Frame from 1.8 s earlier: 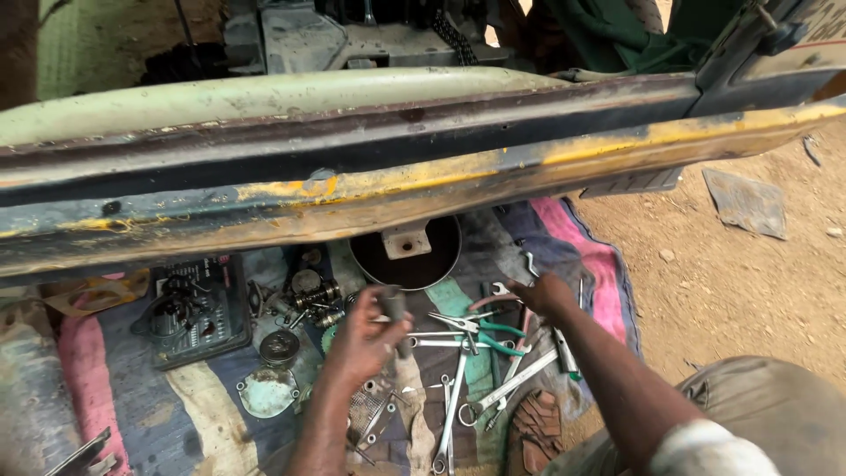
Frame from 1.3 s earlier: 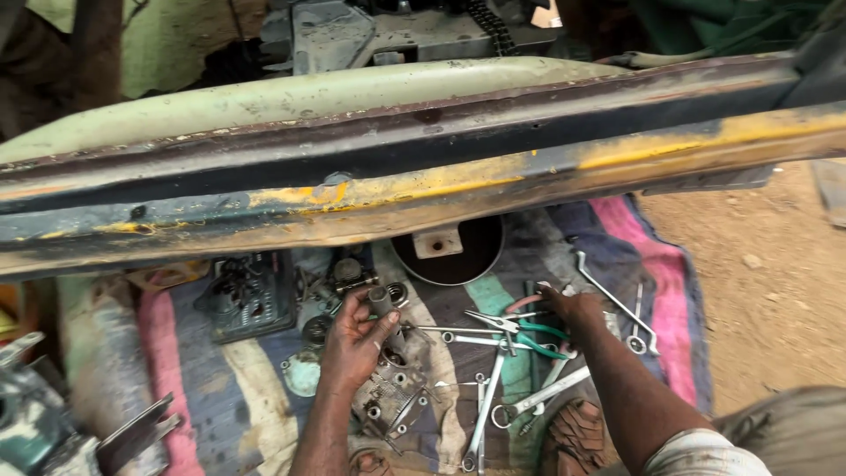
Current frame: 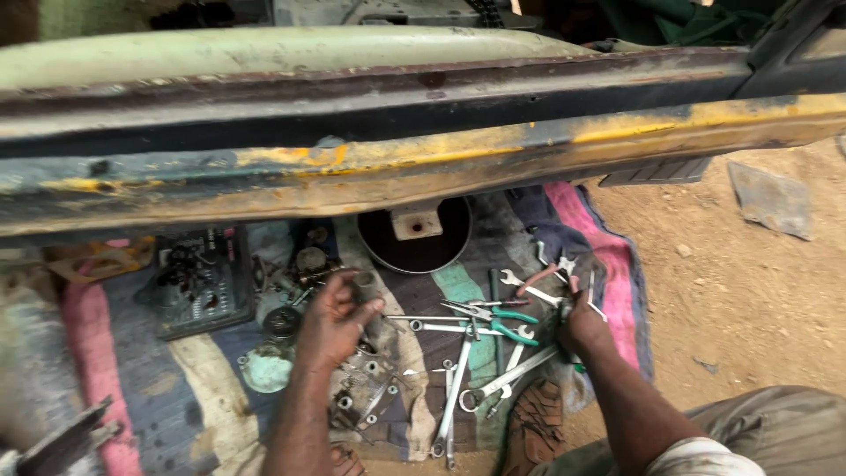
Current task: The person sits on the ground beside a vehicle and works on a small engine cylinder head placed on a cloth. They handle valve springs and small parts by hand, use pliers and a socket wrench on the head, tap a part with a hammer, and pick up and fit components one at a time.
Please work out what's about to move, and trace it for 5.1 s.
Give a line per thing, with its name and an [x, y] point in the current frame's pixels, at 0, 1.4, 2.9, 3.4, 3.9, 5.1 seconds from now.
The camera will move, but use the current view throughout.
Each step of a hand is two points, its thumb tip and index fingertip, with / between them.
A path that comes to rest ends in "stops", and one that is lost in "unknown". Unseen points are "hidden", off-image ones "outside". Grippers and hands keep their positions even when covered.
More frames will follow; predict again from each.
grey tubular socket spanner: [366, 294] [371, 316] hidden hidden hidden [377, 321]
round metal bowl of oil: [415, 234] [413, 234] [493, 255] [587, 266] [629, 246] [393, 254]
left hand: [381, 306]/[367, 277] [379, 327]/[361, 304] unknown
right hand: [562, 326]/[583, 294] [441, 265]/[461, 253] [507, 305]/[534, 274] [578, 317]/[610, 303] [615, 301]/[651, 283] [434, 221]/[425, 223]

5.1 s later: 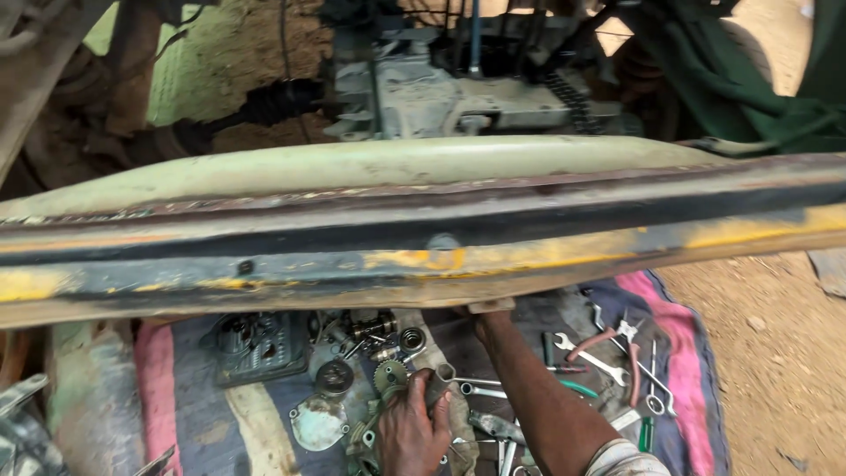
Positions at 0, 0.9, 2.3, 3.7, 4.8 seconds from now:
grey tubular socket spanner: [438, 383] [437, 382] [429, 379] [421, 418] [425, 416]
silver tubular socket spanner: [494, 426] [494, 426] [509, 429] [436, 405] [477, 369]
round metal bowl of oil: [452, 312] hidden [441, 285] stops
left hand: [444, 393]/[426, 367] [441, 392]/[427, 374] [448, 402]/[424, 360] [430, 431]/[427, 396] [437, 440]/[429, 404]
right hand: [490, 275]/[479, 276] [468, 266]/[457, 271] [523, 458]/[523, 425] [442, 451]/[443, 384] [478, 381]/[487, 375]

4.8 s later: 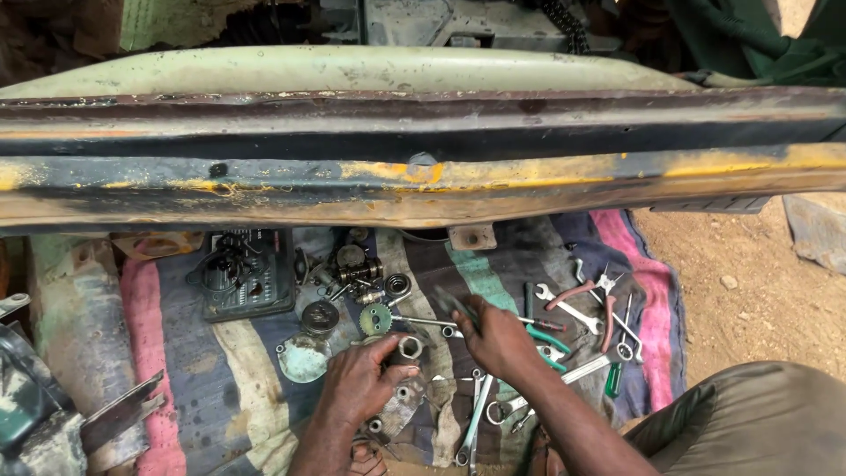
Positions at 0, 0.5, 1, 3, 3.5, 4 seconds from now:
grey tubular socket spanner: [404, 350] [408, 350] [411, 351] [553, 339] [552, 348] [526, 340]
silver tubular socket spanner: [456, 308] [497, 302] hidden [531, 254] stops
left hand: [416, 370]/[409, 340] [418, 372]/[411, 348] [421, 371]/[416, 342] outside/[618, 449] [632, 453]/[617, 449] [450, 456]/[445, 446]
right hand: [457, 318]/[465, 315] [482, 333]/[476, 312] unknown

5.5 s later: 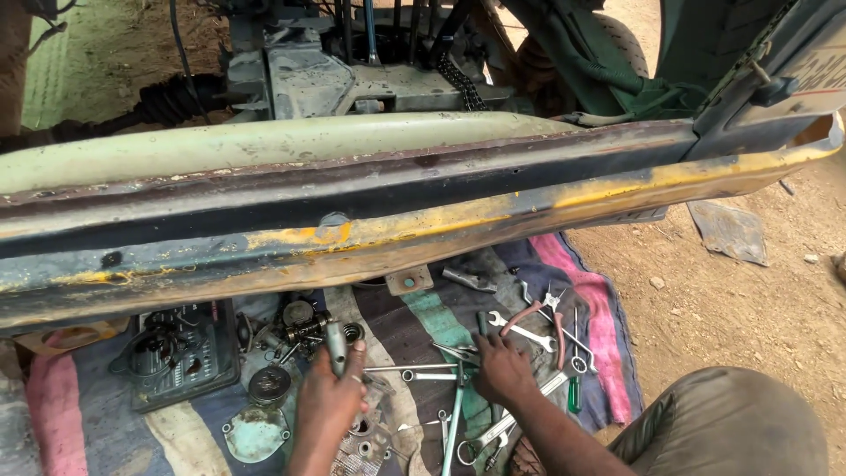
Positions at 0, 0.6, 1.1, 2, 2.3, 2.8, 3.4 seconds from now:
grey tubular socket spanner: [336, 348] [312, 350] [333, 353] [415, 423] stops
small T-handle socket wrench: hidden [471, 347] [469, 341] [443, 344] [432, 348] [407, 354] [454, 350]
left hand: [360, 352]/[349, 363] [340, 356]/[330, 360] [354, 380]/[328, 344] [404, 382]/[379, 346] [406, 376]/[408, 371] [382, 358]/[390, 354] [329, 360]/[332, 331]
right hand: [474, 377]/[474, 340] [497, 362]/[497, 347] [493, 360]/[499, 332] [461, 295]/[455, 292] [429, 309]/[427, 311] [425, 331]/[415, 321] [446, 330]/[451, 326]

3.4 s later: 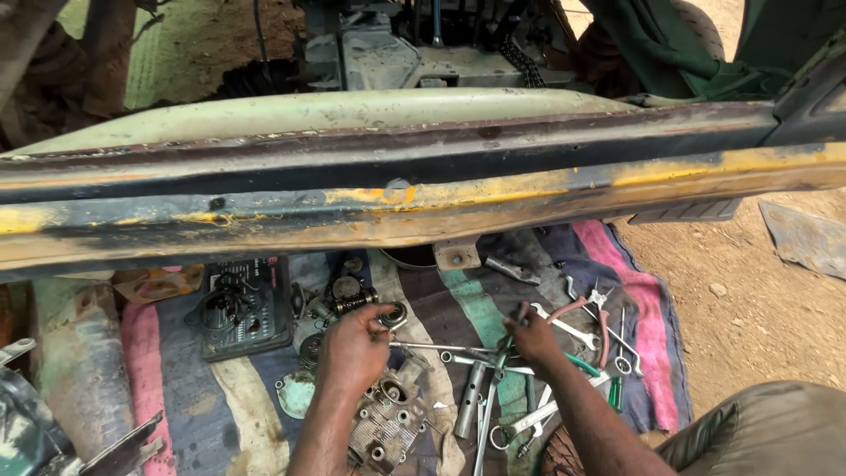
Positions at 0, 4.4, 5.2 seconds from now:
left hand: [390, 339]/[393, 313] [584, 158]/[579, 158] outside

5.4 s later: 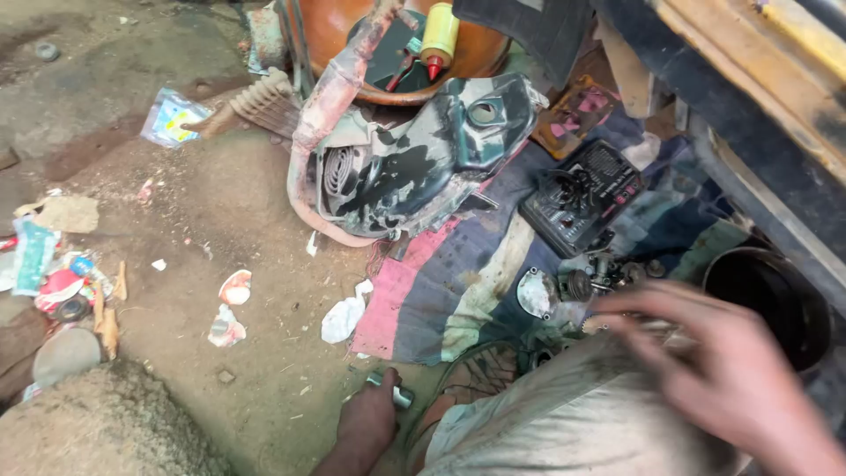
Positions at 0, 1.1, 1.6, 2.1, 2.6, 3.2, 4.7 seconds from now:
grey tubular socket spanner: hidden hidden hidden [562, 473] [607, 444] [726, 368] [671, 345]
steel-headed hammer: [390, 390] [548, 356] outside [739, 428] outside outside outside
left hand: [387, 413]/[393, 380] [498, 397]/[487, 389] outside outside [615, 475]/[613, 460] [723, 404]/[752, 369] [667, 372]/[686, 354]
right hand: [619, 330]/[601, 310] [564, 385]/[525, 301] [796, 468]/[841, 465] [719, 415]/[758, 423] outside outside outside

